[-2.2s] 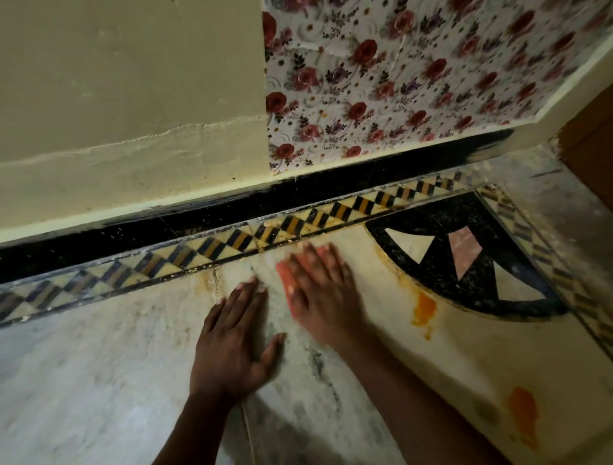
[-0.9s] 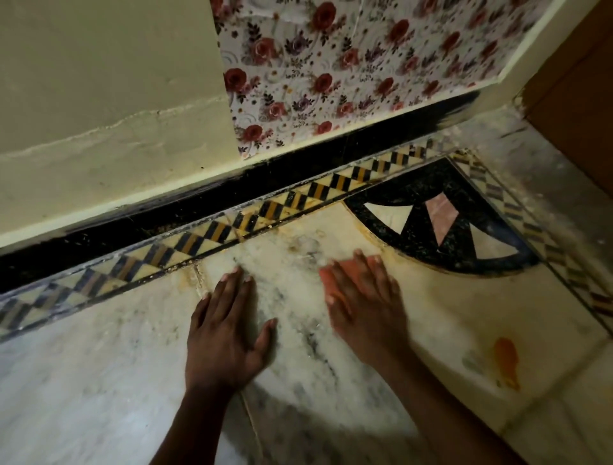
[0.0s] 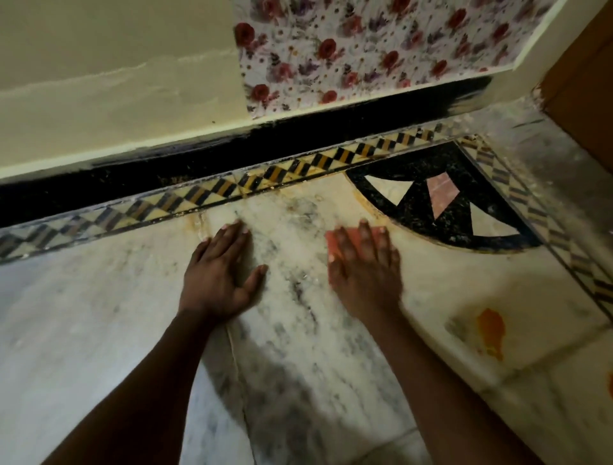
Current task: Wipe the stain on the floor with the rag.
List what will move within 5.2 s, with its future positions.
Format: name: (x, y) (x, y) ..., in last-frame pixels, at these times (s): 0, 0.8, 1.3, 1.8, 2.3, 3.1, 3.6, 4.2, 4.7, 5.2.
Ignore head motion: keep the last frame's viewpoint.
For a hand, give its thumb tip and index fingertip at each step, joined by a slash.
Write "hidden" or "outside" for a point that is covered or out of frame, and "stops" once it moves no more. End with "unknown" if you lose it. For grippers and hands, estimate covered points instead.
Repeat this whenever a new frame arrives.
red-orange rag: (359, 247) (475, 298) (507, 351) (532, 406) (552, 413) outside outside outside outside outside
left hand: (262, 264)/(244, 227) (390, 406)/(373, 352) (408, 454)/(393, 391) (431, 457)/(417, 392) (442, 452)/(434, 391) outside/(449, 423) outside outside outside outside
right hand: (337, 257)/(345, 226) (445, 305)/(460, 274) (473, 350)/(494, 317) (498, 402)/(505, 361) (518, 407)/(529, 364) outside outside outside outside outside

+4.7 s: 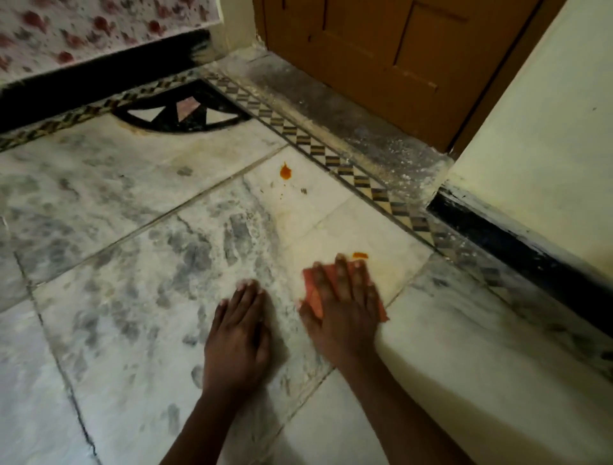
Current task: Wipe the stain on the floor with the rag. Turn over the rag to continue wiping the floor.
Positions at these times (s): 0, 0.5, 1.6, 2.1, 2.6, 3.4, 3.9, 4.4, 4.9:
red-orange rag: (340, 288) (348, 288) (320, 279) (316, 275) (317, 290) (319, 272) (311, 271) (321, 296) (318, 305)
left hand: (264, 326)/(262, 292) (263, 327)/(262, 292) (269, 315)/(266, 284) (289, 264)/(295, 264) (252, 237)/(275, 248) (311, 256)/(310, 266) (271, 227)/(287, 236) (273, 239)/(310, 280) (297, 258)/(311, 283)
right hand: (304, 304)/(319, 267) (326, 303)/(325, 273) (321, 272)/(311, 268) (331, 255)/(325, 251) (327, 271)/(315, 263) (330, 268)/(309, 250) (318, 274)/(327, 235) (333, 278)/(326, 273) (332, 278)/(339, 254)

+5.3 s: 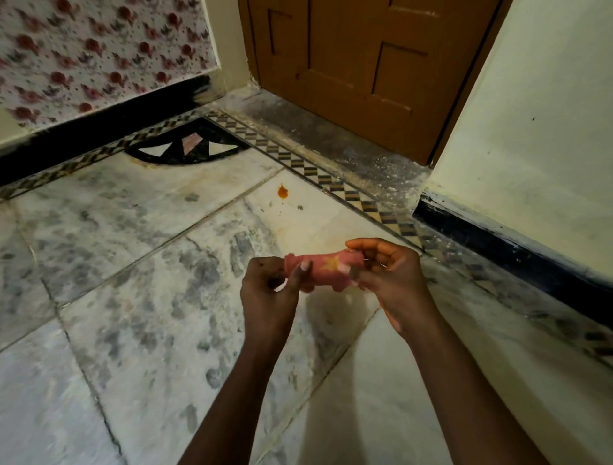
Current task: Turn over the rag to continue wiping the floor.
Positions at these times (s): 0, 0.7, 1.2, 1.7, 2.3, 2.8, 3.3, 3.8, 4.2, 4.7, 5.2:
red-orange rag: (324, 270) (338, 259) (350, 257) (350, 264) (341, 252) (327, 221) (306, 184) (301, 180) (325, 207) (305, 198) (290, 182)
left hand: (303, 259)/(302, 273) (320, 253)/(314, 240) (325, 243)/(325, 257) (318, 251)/(319, 243) (276, 249)/(269, 232) (230, 224)/(215, 212) (228, 227)/(213, 214) (227, 226)/(213, 212) (226, 226)/(213, 212) (226, 232)/(213, 214) (227, 234)/(215, 216)
right hand: (339, 271)/(346, 248) (354, 242)/(354, 245) (363, 230)/(368, 239) (362, 228)/(362, 233) (333, 251)/(344, 233) (310, 226)/(327, 204) (284, 180)/(306, 171) (276, 180)/(296, 168) (300, 201)/(324, 192) (283, 199)/(307, 185) (268, 181)/(288, 171)

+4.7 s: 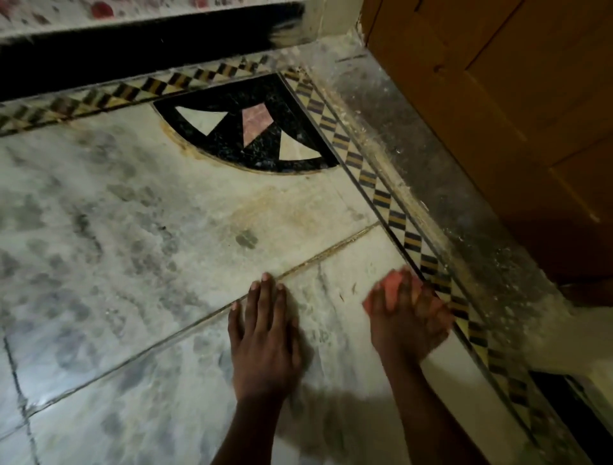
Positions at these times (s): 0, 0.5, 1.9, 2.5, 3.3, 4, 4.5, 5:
red-orange rag: (404, 299) (389, 262) (315, 179) (264, 161) (314, 181) (324, 162) (341, 171) (323, 158)
left hand: (289, 324)/(275, 285) (289, 328)/(277, 288) (207, 216)/(192, 189) (204, 219)/(191, 192) (204, 218)/(191, 192) (207, 220)/(194, 193) (220, 178)/(207, 153) (205, 157)/(179, 135)
right hand: (375, 290)/(408, 271) (361, 252)/(387, 236) (281, 172)/(308, 157) (238, 170)/(250, 142) (287, 183)/(308, 173) (300, 159)/(318, 148) (314, 171)/(330, 151) (297, 160)/(311, 138)

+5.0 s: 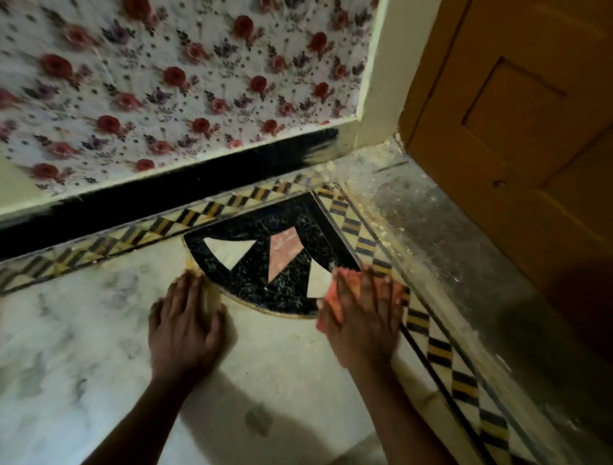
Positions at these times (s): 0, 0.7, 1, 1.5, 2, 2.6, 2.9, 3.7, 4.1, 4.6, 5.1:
red-orange rag: (358, 297) (359, 233) (332, 237) (310, 214) (228, 238) (269, 246) (230, 232) (258, 252) (233, 259) (286, 258) (331, 277)
left hand: (220, 305)/(199, 275) (219, 303)/(183, 275) (218, 298)/(185, 273) (219, 298)/(186, 272) (219, 298)/(188, 275) (221, 300)/(188, 275) (220, 301)/(186, 276) (226, 303)/(179, 281) stops
right hand: (326, 302)/(344, 271) (332, 223)/(360, 212) (311, 247)/(324, 219) (284, 220)/(303, 196) (207, 250)/(227, 212) (247, 264)/(260, 227) (206, 245)/(216, 215) (233, 267)/(239, 237) (215, 280)/(216, 249) (257, 269)/(278, 242) (308, 281)/(328, 262)

